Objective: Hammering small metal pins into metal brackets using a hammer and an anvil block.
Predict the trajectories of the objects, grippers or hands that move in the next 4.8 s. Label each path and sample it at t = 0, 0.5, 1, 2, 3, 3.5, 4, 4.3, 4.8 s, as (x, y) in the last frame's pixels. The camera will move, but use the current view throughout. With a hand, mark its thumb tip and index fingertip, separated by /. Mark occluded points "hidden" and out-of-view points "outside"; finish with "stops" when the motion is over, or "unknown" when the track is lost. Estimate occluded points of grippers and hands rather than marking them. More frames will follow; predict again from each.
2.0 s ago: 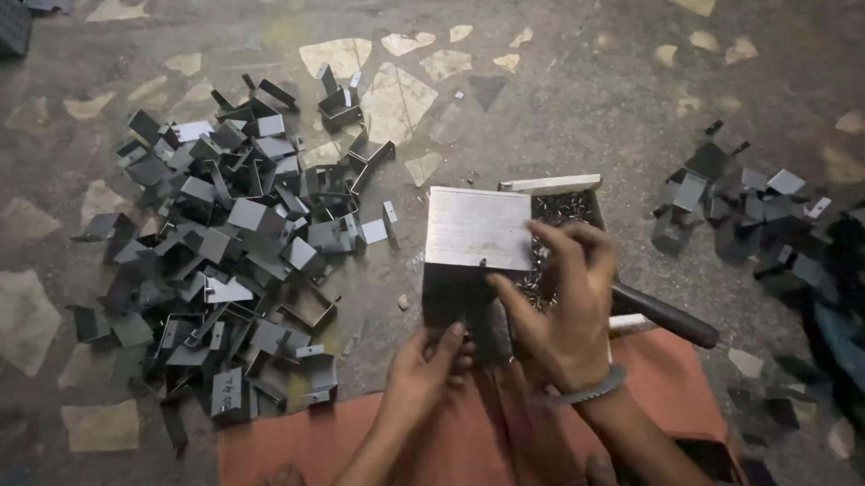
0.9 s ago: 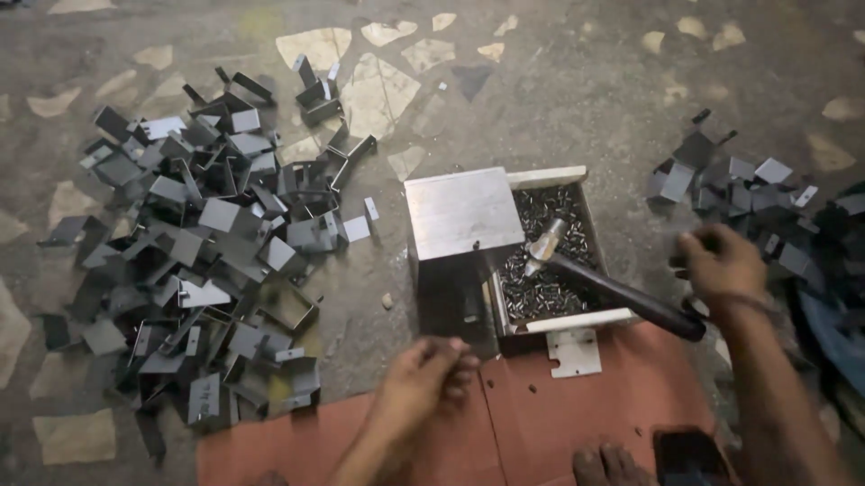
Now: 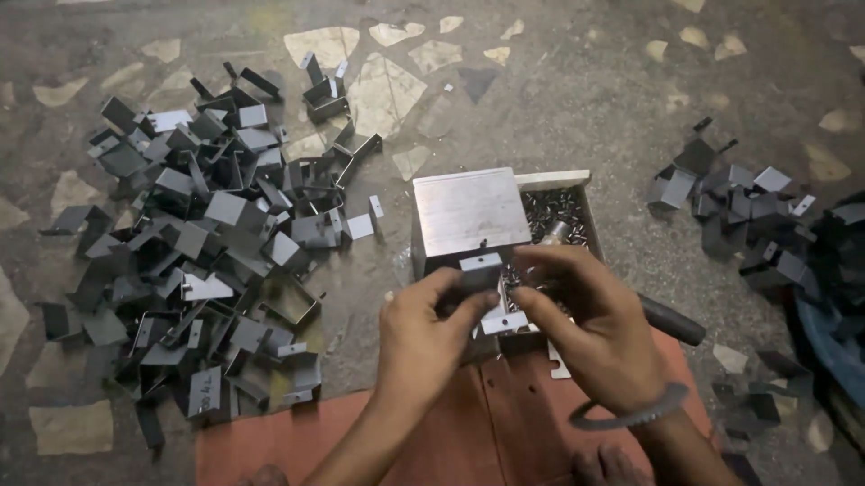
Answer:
black-handled hammer: (655, 315) (655, 315) (655, 315) (603, 289) (646, 280) (606, 279) (633, 281) (652, 283) (624, 321)
grey metal bracket: (489, 292) (492, 280) (485, 276) (490, 279) (489, 277) (490, 278) (488, 282) (484, 279) (486, 311)
left hand: (487, 296)/(476, 295) (476, 284)/(475, 284) (465, 279)/(465, 280) (476, 278)/(475, 311) (472, 277)/(471, 303) (469, 278)/(471, 305) (472, 278)/(469, 309) (472, 281)/(467, 309) (479, 309)/(465, 299)
right hand: (528, 293)/(527, 258) (511, 257)/(513, 235) (503, 256)/(504, 234) (557, 269)/(572, 248) (615, 332)/(629, 345) (608, 365)/(624, 358) (611, 361)/(617, 354) (642, 337)/(646, 337) (558, 325)/(551, 293)

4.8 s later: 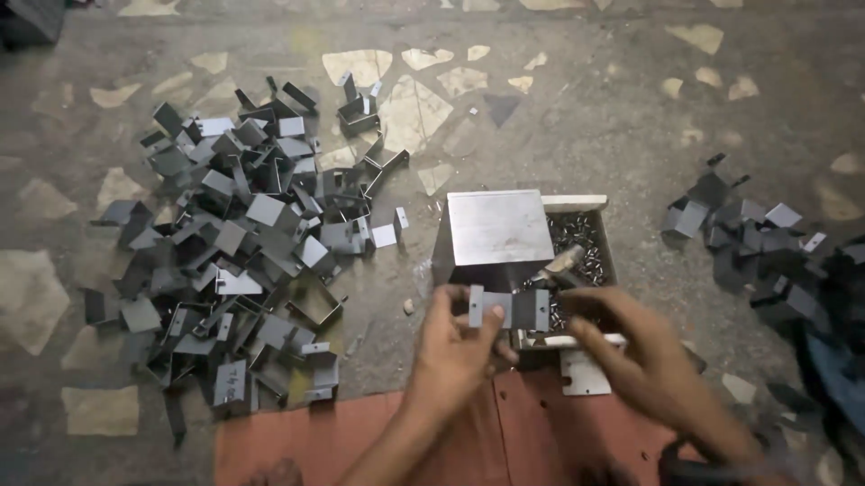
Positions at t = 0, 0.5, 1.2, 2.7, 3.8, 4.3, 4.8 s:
black-handled hammer: (574, 270) (574, 270) (574, 270) (574, 270) (574, 270) (574, 270) (611, 302)
grey metal bracket: (510, 309) (511, 281) (510, 287) (506, 331) (513, 285) stops
left hand: (501, 309)/(486, 300) (486, 311)/(513, 304) (494, 279)/(491, 301) (487, 315)/(495, 315) (494, 289)/(502, 300) (496, 289)/(502, 302) (497, 284)/(497, 313)
right hand: (575, 327)/(568, 297) (514, 262)/(505, 232) (534, 316)/(531, 303) (517, 265)/(512, 220) (527, 268)/(520, 243) (527, 266)/(517, 246) (585, 309)/(597, 289)

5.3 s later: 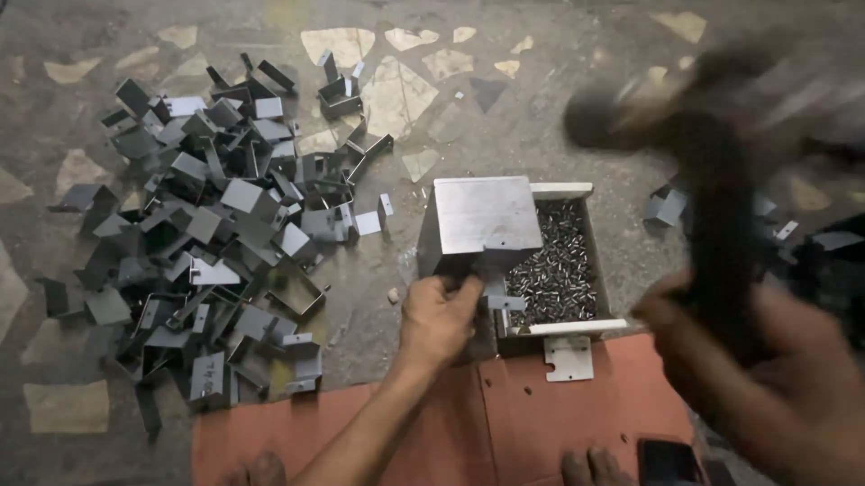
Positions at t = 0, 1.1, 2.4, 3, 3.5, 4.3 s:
black-handled hammer: (716, 223) (608, 271) (615, 275) stops
small metal pin: hidden hidden (546, 281) (512, 318) (482, 266) (508, 238)
left hand: (479, 274)/(475, 304) (481, 283)/(477, 310) (481, 323)/(491, 347) (496, 315)/(515, 307) (478, 283)/(476, 279) (502, 251)/(500, 234)
right hand: (666, 329)/(660, 308) (612, 299)/(628, 308) (559, 288)/(550, 282) (535, 322)/(516, 315) (534, 294)/(527, 281) (540, 303)/(535, 279)

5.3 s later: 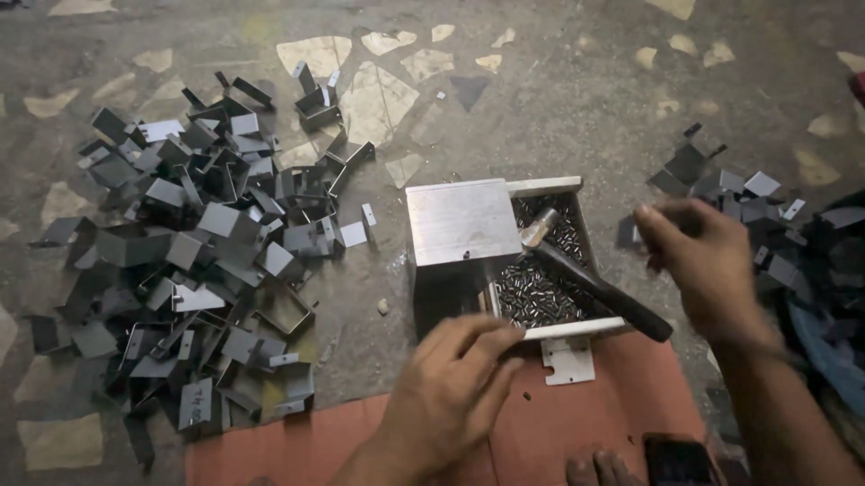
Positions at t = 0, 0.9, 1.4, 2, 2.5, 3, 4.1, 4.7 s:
black-handled hammer: (591, 281) (591, 281) (591, 281) (591, 281) (591, 281) (591, 281) (695, 205) (645, 236)
grey metal bracket: (635, 232) (469, 303) (462, 284) (464, 281) (462, 281) (464, 281) (461, 287) (455, 286)
left hand: (515, 368)/(515, 339) (466, 299)/(463, 294) (454, 282)/(451, 292) (455, 281)/(453, 287) (455, 280)/(455, 286) (456, 280)/(456, 284) (458, 277)/(452, 301) (454, 274)/(449, 298)
right hand: (643, 213)/(641, 215) (499, 280)/(495, 240) (489, 262)/(486, 239) (489, 260)/(486, 238) (488, 261)/(488, 238) (490, 261)/(489, 239) (678, 239)/(665, 253) (608, 323)/(625, 324)

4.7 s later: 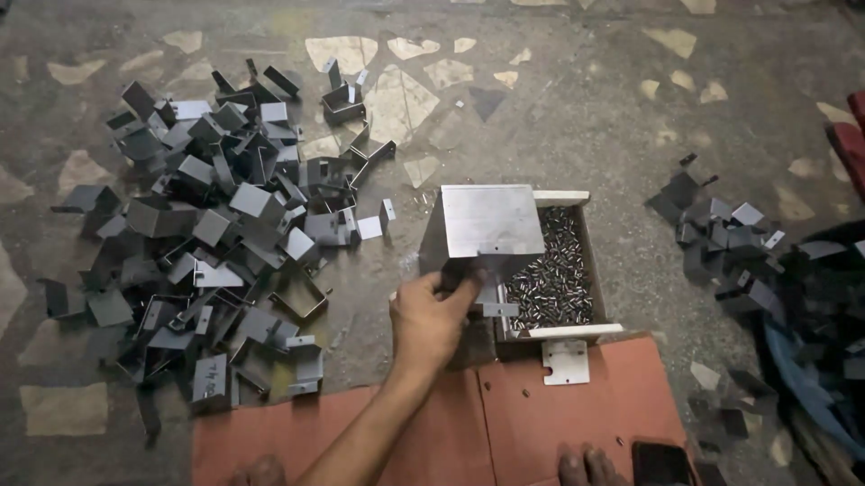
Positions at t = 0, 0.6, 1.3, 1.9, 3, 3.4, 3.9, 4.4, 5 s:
black-handled hammer: (663, 250) (627, 270) (568, 291) stops
grey metal bracket: (495, 281) (493, 298) (510, 421) outside (455, 358) (473, 353) (468, 318) (494, 316) (497, 292)
small metal pin: hidden hidden hidden hidden (491, 259) (509, 261) (488, 262) (494, 262) hidden
left hand: (478, 275)/(469, 297) (474, 293)/(471, 301) (494, 435)/(499, 394) (501, 468)/(490, 484) (471, 347)/(469, 330) (485, 348)/(484, 325) (485, 321)/(471, 292) (484, 308)/(448, 289) (494, 290)/(477, 315)
right hand: (618, 326)/(631, 330) (636, 298)/(670, 305) (510, 309)/(525, 318) (550, 320)/(535, 309) (503, 275)/(493, 239) (519, 264)/(515, 255) (503, 274)/(495, 257) (518, 298)/(509, 278) (514, 276)/(521, 260)

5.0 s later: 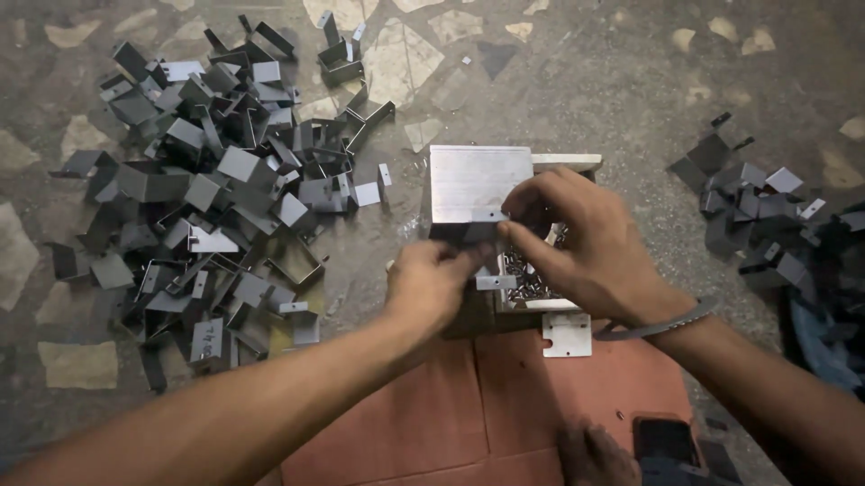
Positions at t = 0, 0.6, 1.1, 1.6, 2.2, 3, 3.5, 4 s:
black-handled hammer: (548, 239) (548, 239) (548, 239) (590, 237) (598, 181) (783, 228) (647, 198) (576, 260)
grey metal bracket: (491, 250) (488, 249) (490, 250) (492, 249) (488, 248) (487, 244) (484, 259) (265, 158)
left hand: (489, 248)/(472, 275) (483, 245)/(476, 254) (482, 247)/(478, 249) (486, 246)/(475, 252) (464, 250)/(456, 250) (480, 241)/(464, 242) (479, 256)/(482, 262) (258, 184)/(313, 205)
right hand: (507, 231)/(515, 214) (506, 231)/(513, 214) (525, 200)/(527, 198) (567, 232)/(584, 250) (586, 217)/(541, 225) (564, 435)/(568, 420) (614, 199)/(630, 207) (598, 224)/(603, 217)

